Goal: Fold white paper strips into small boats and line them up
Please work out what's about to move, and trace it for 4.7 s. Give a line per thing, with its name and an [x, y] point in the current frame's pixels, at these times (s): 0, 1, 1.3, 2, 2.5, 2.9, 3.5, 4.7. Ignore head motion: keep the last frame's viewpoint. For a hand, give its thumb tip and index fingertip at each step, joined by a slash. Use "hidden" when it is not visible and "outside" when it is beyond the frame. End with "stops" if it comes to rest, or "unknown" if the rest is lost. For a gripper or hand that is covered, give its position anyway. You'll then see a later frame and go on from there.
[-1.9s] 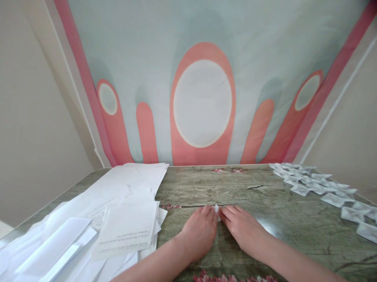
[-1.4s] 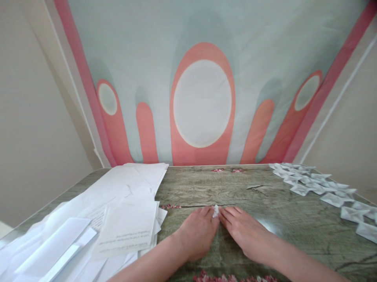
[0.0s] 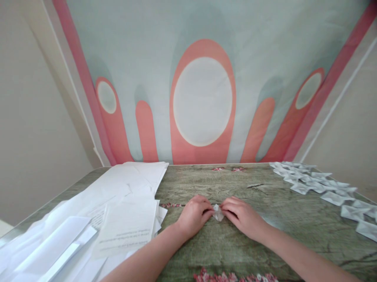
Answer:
left hand: [214, 212]/[215, 214] [213, 210]/[209, 211] [214, 211]/[211, 208] [214, 210]/[212, 207] [212, 210]/[213, 207] [213, 212]/[216, 210] [215, 221]/[219, 215] [213, 221]/[216, 215]

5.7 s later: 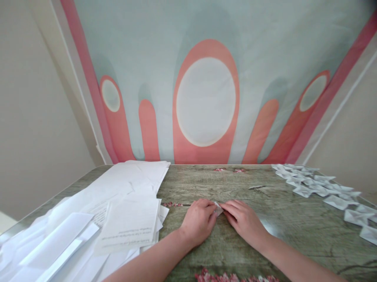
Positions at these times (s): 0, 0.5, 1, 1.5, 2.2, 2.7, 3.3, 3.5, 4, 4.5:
left hand: [217, 215]/[220, 211] [217, 218]/[219, 213] [219, 206]/[219, 211] [220, 210]/[218, 209] [215, 218]/[222, 216] [212, 215]/[217, 217] [215, 216]/[218, 219] [215, 214]/[217, 217] [214, 210]/[211, 213] [215, 210]/[209, 212]
right hand: [226, 211]/[218, 208] [224, 212]/[217, 211] [221, 214]/[222, 211] [225, 206]/[227, 214] [223, 209]/[224, 208] [221, 219]/[221, 218] [224, 215]/[224, 220] [223, 212]/[225, 221] [223, 210]/[225, 217] [223, 210]/[226, 214]

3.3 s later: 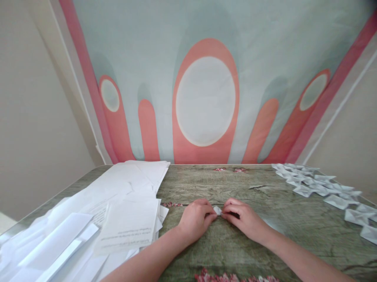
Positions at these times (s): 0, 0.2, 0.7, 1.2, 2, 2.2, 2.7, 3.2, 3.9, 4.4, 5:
left hand: [215, 216]/[218, 219] [215, 214]/[217, 217] [214, 210]/[211, 213] [214, 210]/[209, 212] [216, 212]/[217, 212] [217, 214]/[220, 216] [217, 223]/[218, 218] [216, 224]/[217, 220] [216, 229]/[217, 218] [214, 229]/[214, 219] [215, 218]/[215, 219]
right hand: [223, 215]/[224, 220] [223, 212]/[225, 221] [223, 210]/[225, 216] [223, 210]/[226, 214] [222, 210]/[222, 212] [222, 210]/[222, 212] [223, 210]/[220, 209] [227, 216]/[222, 217] [234, 220]/[220, 211] [230, 218]/[221, 212] [224, 215]/[223, 216]

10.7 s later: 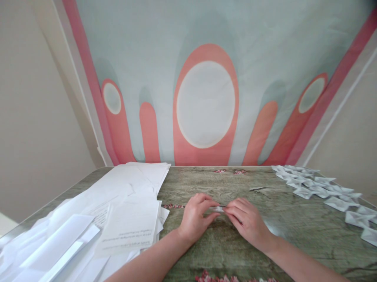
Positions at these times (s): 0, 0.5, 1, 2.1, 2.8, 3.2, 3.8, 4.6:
small folded white paper boat: [218, 209] [218, 208] [219, 205] [221, 214] [220, 209] [218, 212] [221, 217] [224, 227]
left hand: [218, 213]/[219, 206] [221, 214]/[218, 205] [218, 208]/[215, 202] [218, 217]/[220, 218] [216, 211]/[217, 211] [218, 215]/[218, 212] [217, 216]/[218, 216] [218, 218]/[219, 219]
right hand: [228, 213]/[225, 214] [229, 213]/[224, 213] [228, 213]/[224, 205] [224, 216]/[224, 219] [227, 210]/[225, 212] [226, 211]/[225, 214] [226, 212]/[224, 216] [226, 223]/[229, 225]

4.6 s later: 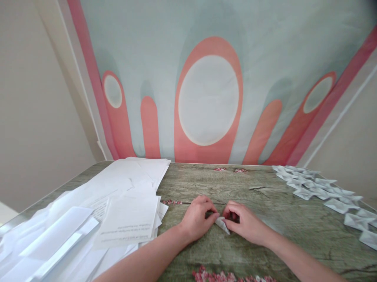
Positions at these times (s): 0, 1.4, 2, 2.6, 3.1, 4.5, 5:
small folded white paper boat: [222, 224] [218, 213] [217, 208] [217, 207] [217, 201] stops
left hand: [217, 215]/[217, 216] [216, 212]/[218, 213] [214, 207]/[216, 207] [213, 204]/[215, 206] [208, 198]/[209, 200] [207, 199]/[211, 200] [209, 201]/[211, 199]
right hand: [225, 220]/[227, 222] [223, 211]/[220, 215] [226, 204]/[225, 207] [227, 203]/[225, 206] stops

